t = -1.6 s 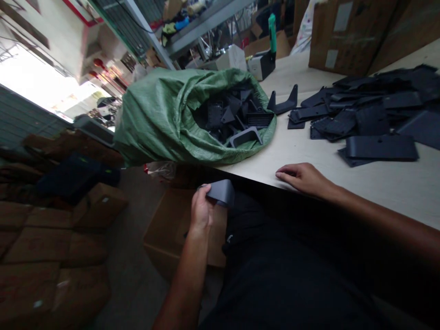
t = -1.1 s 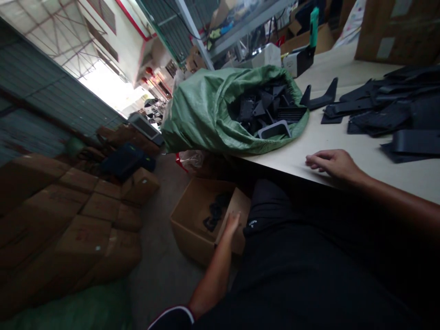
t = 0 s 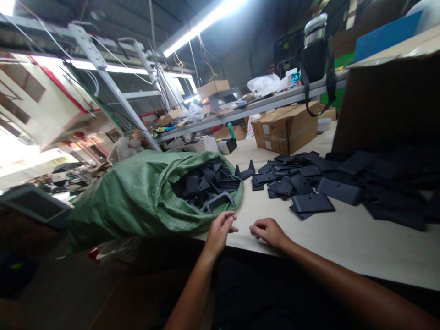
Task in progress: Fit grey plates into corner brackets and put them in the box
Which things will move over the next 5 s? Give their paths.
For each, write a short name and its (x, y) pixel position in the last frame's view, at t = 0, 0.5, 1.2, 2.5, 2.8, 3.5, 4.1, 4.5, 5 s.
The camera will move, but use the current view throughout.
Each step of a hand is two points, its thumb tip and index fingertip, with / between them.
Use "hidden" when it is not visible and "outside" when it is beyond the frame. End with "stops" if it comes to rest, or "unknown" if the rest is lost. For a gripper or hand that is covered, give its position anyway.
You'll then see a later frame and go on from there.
grey corner bracket: (245, 171) (245, 171) (247, 166) hidden hidden (261, 216) (266, 216) (260, 215) (234, 221)
grey keyhole plate: hidden hidden hidden hidden hidden (358, 189) (311, 186) (287, 213) (263, 211)
left hand: (235, 216)/(235, 213) (236, 170)/(233, 167) (240, 166)/(241, 165) unknown
right hand: (250, 227)/(252, 235) (251, 229)/(249, 234) (252, 230)/(249, 230) outside outside (346, 180)/(340, 177) (316, 172)/(315, 170) (278, 198)/(280, 197) (255, 206)/(256, 196)

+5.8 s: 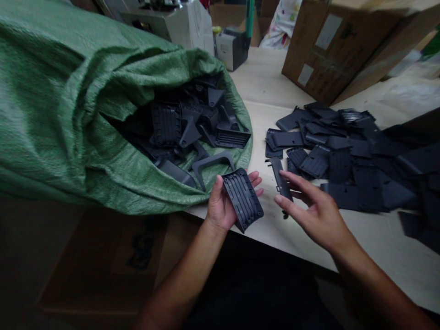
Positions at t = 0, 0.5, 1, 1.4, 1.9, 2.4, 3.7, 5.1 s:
grey corner bracket: (243, 198) (244, 192) (246, 191) (244, 186) (243, 185) (247, 195) (255, 198) (247, 204)
grey keyhole plate: (281, 185) (252, 192) (254, 191) (254, 192) (258, 204) (255, 205) (259, 195) (254, 214)
left hand: (219, 174)/(246, 172) (232, 172)/(254, 172) (235, 169)/(256, 170) (238, 171)/(260, 166) (232, 154)/(253, 160) (241, 163)/(241, 171) (239, 184)/(240, 192) (242, 185)/(247, 186)
right hand: (275, 199)/(276, 174) (250, 212)/(250, 183) (250, 213)/(250, 184) (253, 205)/(254, 178) (257, 192)/(249, 186) (249, 209)/(252, 203) (274, 171)/(275, 178) (246, 223)/(243, 198)

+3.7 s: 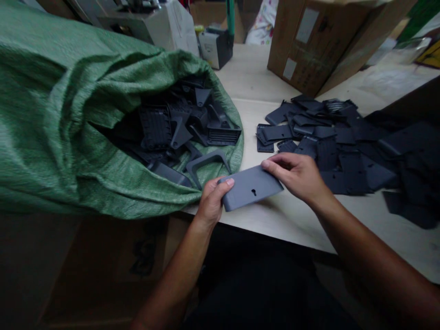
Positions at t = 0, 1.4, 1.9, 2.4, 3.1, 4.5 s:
grey corner bracket: (249, 191) (242, 196) (239, 199) (254, 205) (254, 188) (238, 203)
grey keyhole plate: (252, 187) (249, 205) (246, 205) (257, 203) (256, 189) (245, 214)
left hand: (232, 179)/(234, 186) (235, 179)/(240, 180) (225, 174)/(228, 177) (234, 181)/(236, 190) (241, 191)/(246, 192) (226, 182)/(235, 186)
right hand: (264, 163)/(266, 171) (241, 214)/(237, 191) (254, 199)/(246, 201) (260, 186)/(260, 198) (273, 181)/(260, 184) (233, 229)/(237, 215)

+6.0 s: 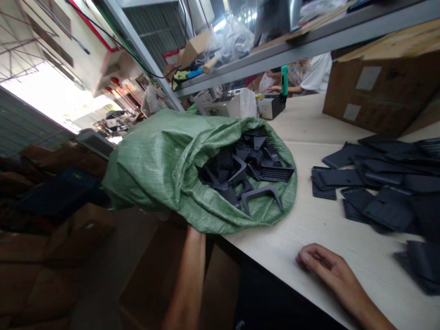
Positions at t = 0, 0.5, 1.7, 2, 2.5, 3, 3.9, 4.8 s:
grey corner bracket: (276, 173) (276, 173) (276, 173) (276, 173) (276, 173) (266, 178) (285, 234) (282, 257)
green woven sack of brackets: (202, 172) (191, 170) (176, 165) (175, 165) (198, 173) stops
right hand: (301, 252)/(300, 261) (299, 252)/(299, 258) (217, 256)/(210, 229) (224, 262)/(213, 234) (282, 205)/(277, 192) (277, 181)/(275, 174) (298, 249)/(296, 248) outside

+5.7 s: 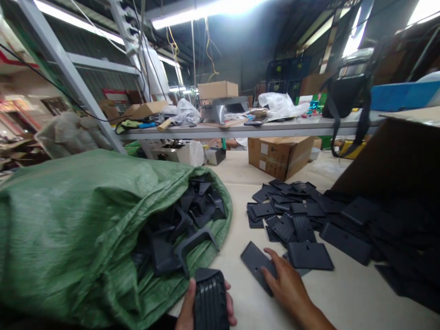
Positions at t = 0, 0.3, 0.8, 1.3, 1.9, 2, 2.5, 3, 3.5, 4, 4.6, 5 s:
grey corner bracket: (210, 301) (215, 301) (223, 301) (224, 302) (221, 305) (222, 302) (222, 312) (229, 321) (231, 328) (240, 326) (226, 289) (227, 301)
grey keyhole plate: (259, 265) (255, 257) (253, 269) (225, 302) (225, 314) (227, 314) (221, 326) (222, 322) outside (232, 323) (223, 286) (222, 319)
right hand: (265, 266)/(263, 250) (258, 277)/(254, 253) (254, 285)/(251, 257) outside/(227, 287) (235, 308)/(235, 282) (236, 297)/(234, 288) outside/(224, 313) outside (235, 323)/(241, 321) (232, 297)/(252, 318) (238, 286)/(241, 298) unknown

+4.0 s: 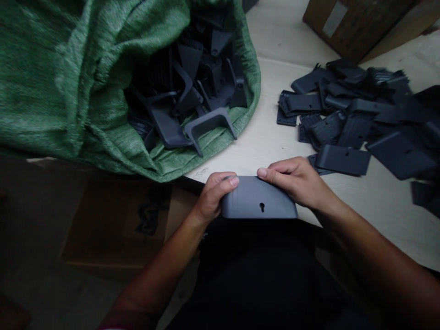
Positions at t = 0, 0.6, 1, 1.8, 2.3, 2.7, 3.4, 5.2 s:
grey corner bracket: (256, 197) (242, 168) (242, 177) (242, 184) (241, 184) (244, 192) (256, 196) (257, 187)
grey keyhole plate: (259, 198) (245, 165) (242, 193) (249, 196) (247, 197) (251, 207) (259, 196) (261, 202)
left hand: (240, 178)/(229, 195) (227, 167)/(226, 175) (221, 154)/(242, 166) (234, 157)/(238, 160) (232, 160)/(236, 162) (236, 165)/(238, 165) (238, 166)/(242, 168) (251, 168)/(261, 172)
right hand: (255, 176)/(270, 194) (263, 168)/(259, 178) unknown

